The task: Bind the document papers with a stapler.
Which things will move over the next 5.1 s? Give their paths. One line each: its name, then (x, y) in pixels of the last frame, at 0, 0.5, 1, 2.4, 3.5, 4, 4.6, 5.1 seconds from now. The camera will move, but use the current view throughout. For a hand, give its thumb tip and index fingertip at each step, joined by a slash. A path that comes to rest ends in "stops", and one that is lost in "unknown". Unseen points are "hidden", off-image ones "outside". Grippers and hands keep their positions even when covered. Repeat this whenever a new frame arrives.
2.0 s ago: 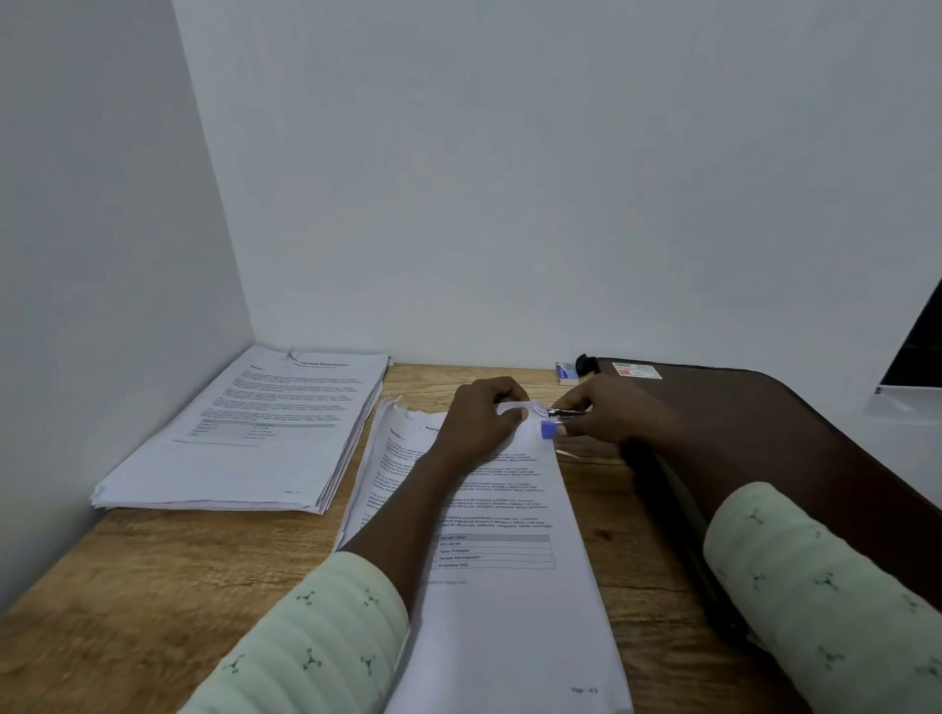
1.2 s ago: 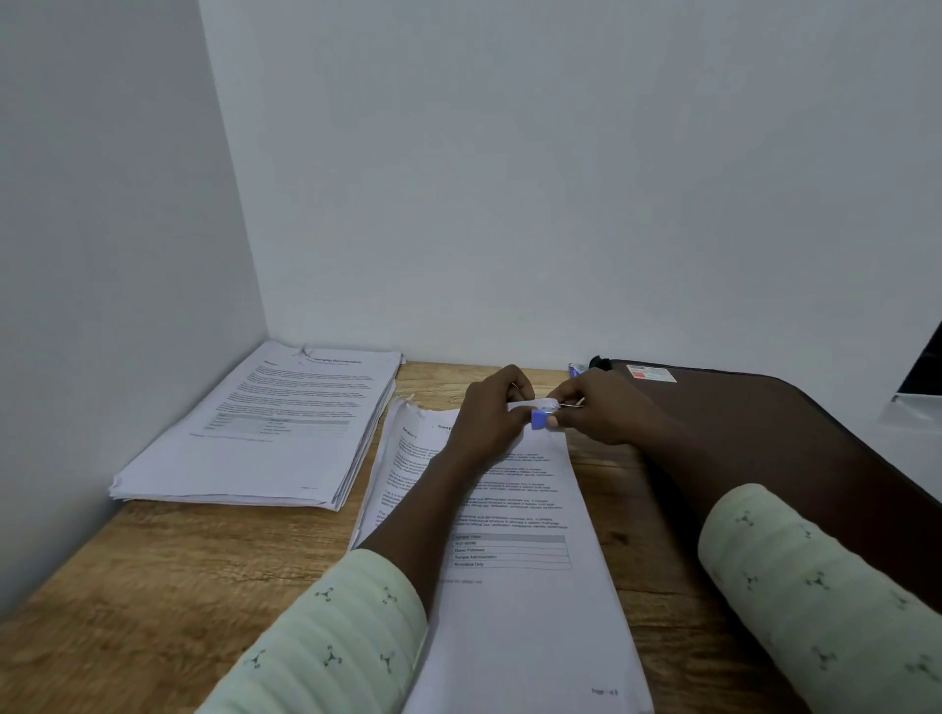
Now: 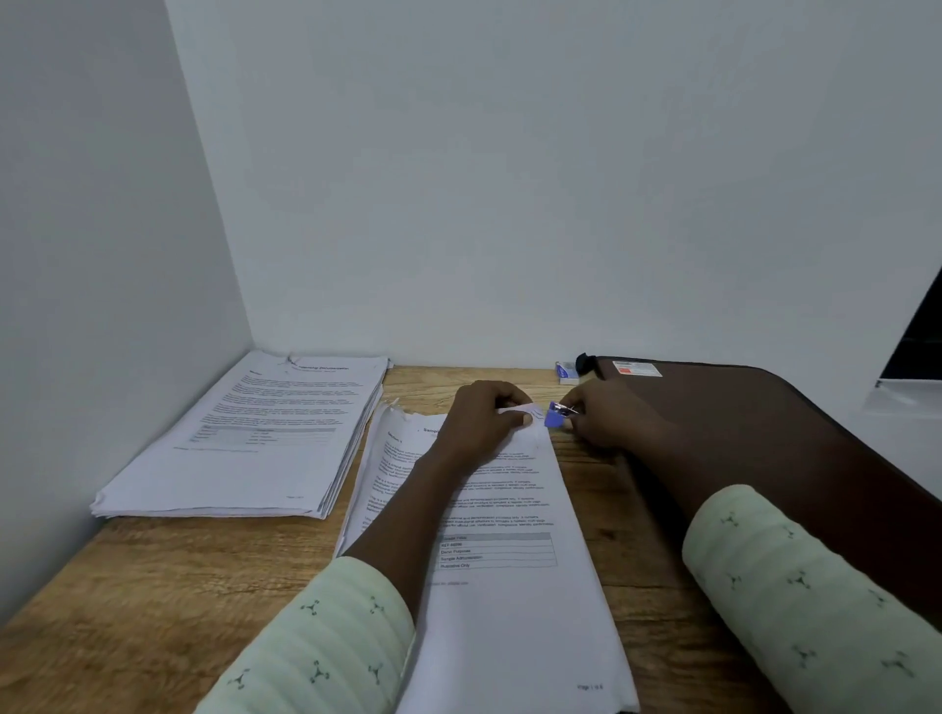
small blue and silver stapler: (564, 417) (578, 434) hidden (583, 432) (583, 432) (583, 432) (556, 429) (571, 424)
thin set of printed sheets: (493, 549) (486, 532) (511, 455) (309, 430) hidden hidden hidden hidden
thick stack of printed documents: (265, 433) (265, 433) (265, 433) (281, 446) (416, 306) (455, 344) (343, 309) (345, 353)
left hand: (526, 418)/(530, 410) (498, 377)/(502, 375) (398, 351)/(391, 320) (276, 405)/(238, 365) (366, 278)/(368, 264) (388, 287)/(385, 260) (271, 300)/(267, 284) (282, 336)/(278, 323)
right hand: (569, 416)/(559, 411) (558, 374)/(565, 408) (587, 398)/(579, 404) (342, 388)/(368, 379) (459, 298)/(468, 280) (508, 299)/(512, 266) (574, 432)/(565, 423) (508, 361)/(530, 350)

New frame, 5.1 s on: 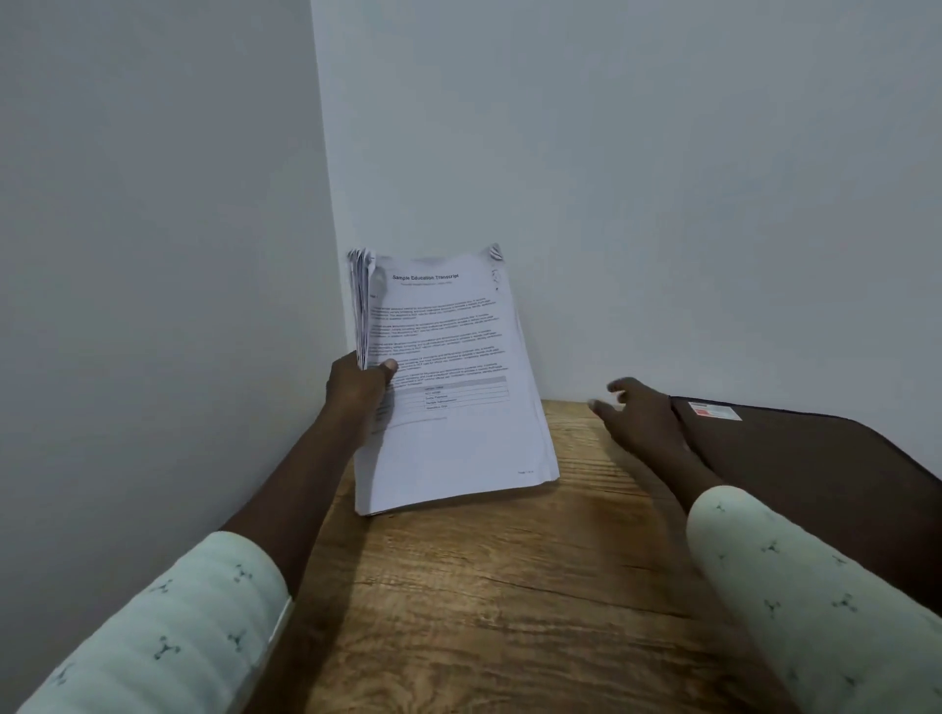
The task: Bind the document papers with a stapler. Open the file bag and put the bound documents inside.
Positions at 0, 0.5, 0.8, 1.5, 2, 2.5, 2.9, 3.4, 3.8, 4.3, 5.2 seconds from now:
thick stack of printed documents: (447, 380) (558, 312) (576, 391) (523, 502) (522, 523) stops
brown zippered file bag: (824, 478) (824, 478) (824, 478) (824, 478) (824, 478) (824, 478) (824, 497) (816, 520) (819, 519) (820, 523) (765, 503)
left hand: (392, 362)/(387, 350) (497, 287)/(492, 270) (503, 353)/(506, 331) (471, 469)/(447, 441) (619, 449)/(627, 431) (773, 595)/(830, 594) (802, 601)/(834, 616) outside/(848, 685) outside/(847, 696) outside/(854, 677) outside
right hand: (591, 395)/(610, 387) (614, 308)/(615, 292) (643, 348)/(642, 333) (754, 506)/(749, 514) (843, 611)/(863, 602) outside (849, 691)/outside outside outside outside outside

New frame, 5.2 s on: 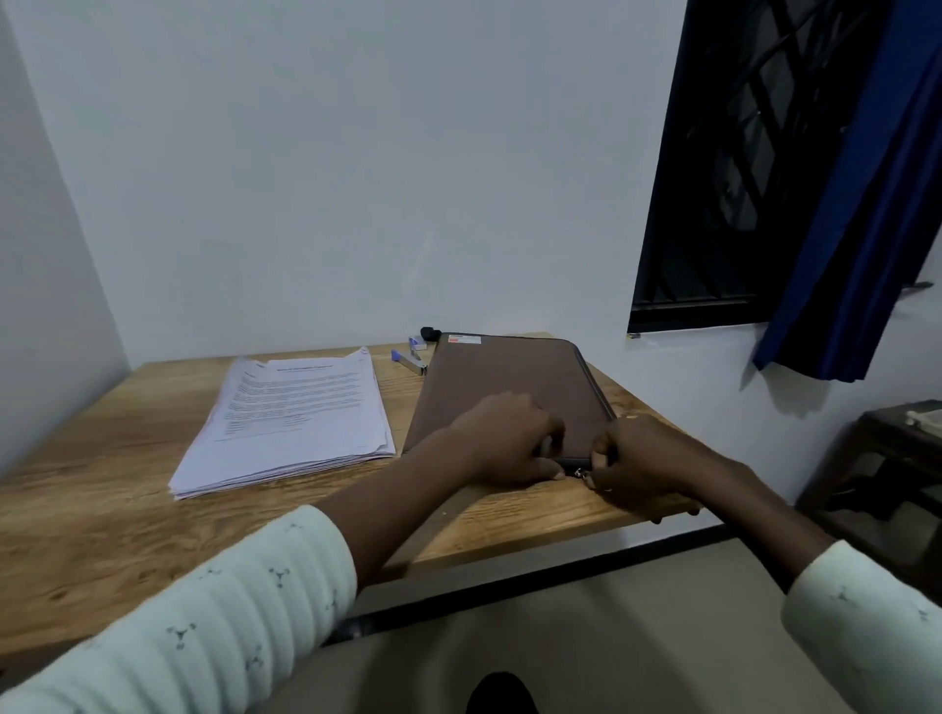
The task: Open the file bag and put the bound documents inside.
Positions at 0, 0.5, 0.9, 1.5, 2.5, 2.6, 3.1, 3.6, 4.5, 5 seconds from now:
brown zippered file bag: (503, 390) (503, 401) (506, 397) (515, 404) (520, 451) (519, 451) (541, 460) (500, 396) (530, 448) (501, 405)
left hand: (566, 469)/(558, 443) (567, 468)/(556, 451) (579, 488)/(564, 449) (574, 456)/(581, 446) (693, 481)/(644, 492) (693, 480)/(642, 492) (704, 497)/(653, 496) (480, 390)/(513, 353) (562, 463)/(604, 433) (547, 249)/(587, 234)
right hand: (589, 477)/(600, 487) (593, 496)/(606, 515) (596, 492)/(607, 502) (657, 453)/(670, 464) (637, 410)/(643, 417) (643, 418)/(647, 427) (673, 386)/(667, 391) (649, 351)/(645, 350) (615, 368)/(616, 374) (660, 299)/(608, 323)

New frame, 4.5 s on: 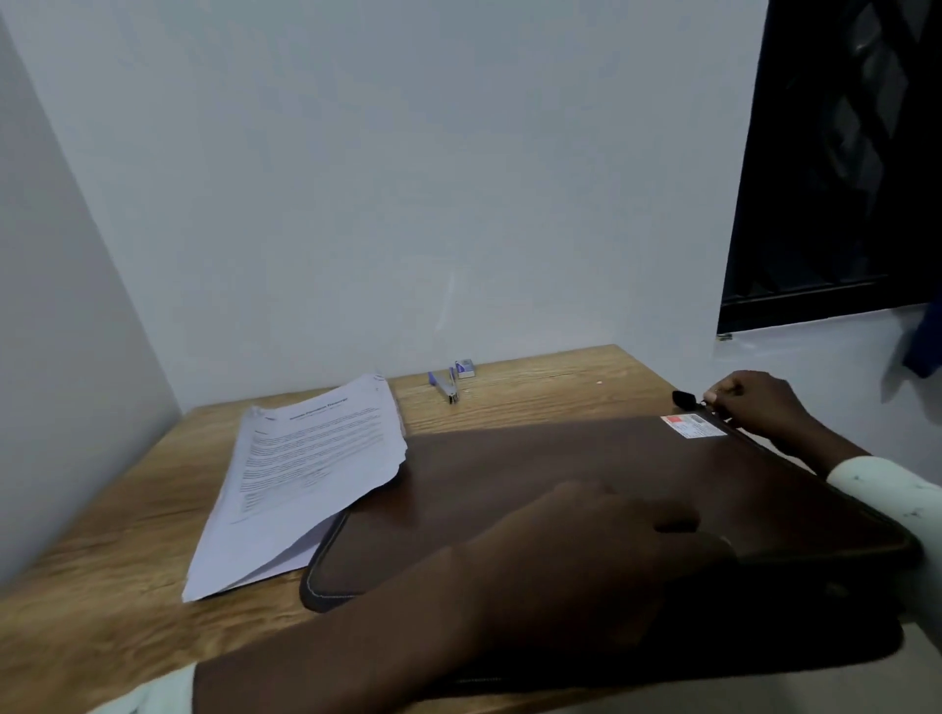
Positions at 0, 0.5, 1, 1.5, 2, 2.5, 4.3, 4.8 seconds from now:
brown zippered file bag: (603, 508) (566, 459) (637, 456) (678, 456) (704, 388) (563, 375) (503, 464) (568, 410)
left hand: (653, 578)/(715, 533) (613, 271)/(671, 244) (510, 350)/(526, 265) (649, 692)/(704, 597) (562, 396)/(572, 389) (370, 345)/(389, 330) (276, 276)/(316, 277) (446, 373)/(465, 370)
right hand: (709, 396)/(711, 404) (779, 316)/(699, 345) (784, 363)/(772, 355) (846, 367)/(826, 371) (893, 360)/(869, 367) (725, 356)/(715, 359) (538, 352)/(507, 369) unknown

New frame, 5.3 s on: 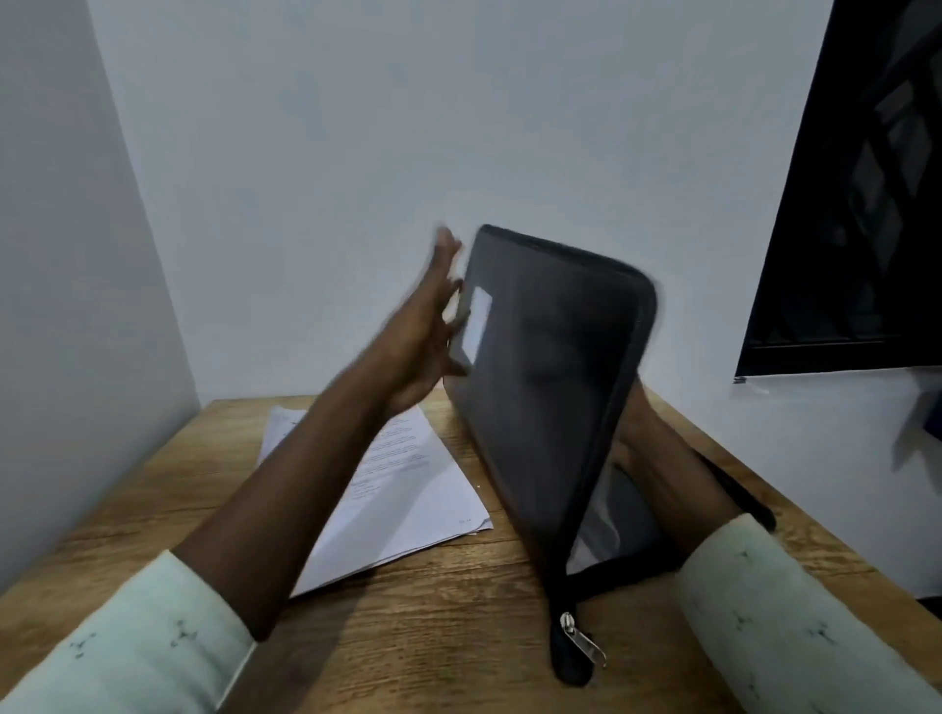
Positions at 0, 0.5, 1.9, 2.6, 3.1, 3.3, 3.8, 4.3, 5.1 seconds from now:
brown zippered file bag: (567, 427) (477, 468) (490, 488) (483, 479) stops
left hand: (439, 230)/(468, 240) (271, 374)/(292, 311) (418, 389)/(392, 373) (590, 371)/(587, 369) (309, 434)/(289, 425) (282, 419)/(264, 415) (268, 443)/(254, 451) (290, 433)/(258, 420) (273, 455)/(254, 463)
right hand: (535, 357)/(568, 375) (411, 501)/(394, 414) (594, 465)/(580, 434) (686, 411)/(679, 413) (582, 420)/(610, 443) (625, 446)/(618, 426) (600, 474)/(599, 400) (557, 540)/(614, 536) (670, 444)/(691, 433)

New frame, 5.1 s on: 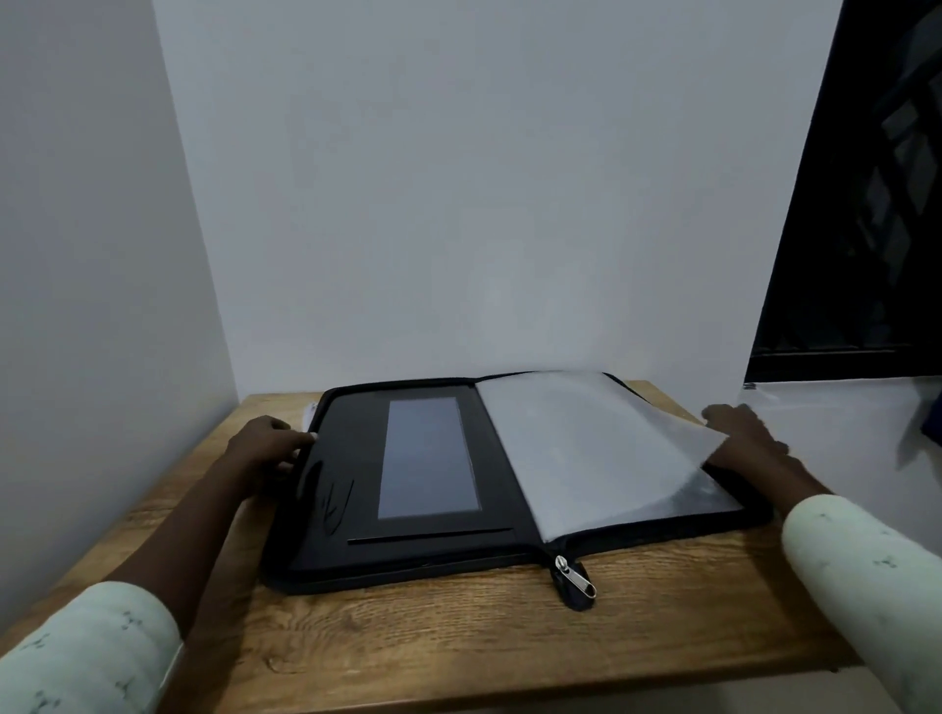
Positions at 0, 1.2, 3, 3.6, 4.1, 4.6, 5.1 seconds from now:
thick stack of printed documents: (308, 418) (308, 418) (191, 283) (403, 435) (406, 471) (370, 475) (361, 470)
brown zippered file bag: (505, 468) (509, 472) (507, 465) (526, 484) (526, 484) (509, 482) (466, 482)
left hand: (314, 441)/(296, 448) (314, 390)/(318, 399) (98, 302)/(108, 252) (334, 442)/(329, 404) (318, 436)/(297, 439) (277, 424)/(281, 428) (310, 447)/(268, 418)
right hand: (681, 438)/(700, 430) (631, 371)/(643, 367) (339, 554)/(300, 490) (512, 383)/(514, 414) (449, 453)/(483, 416) (436, 451)/(444, 439) (465, 455)/(461, 443)

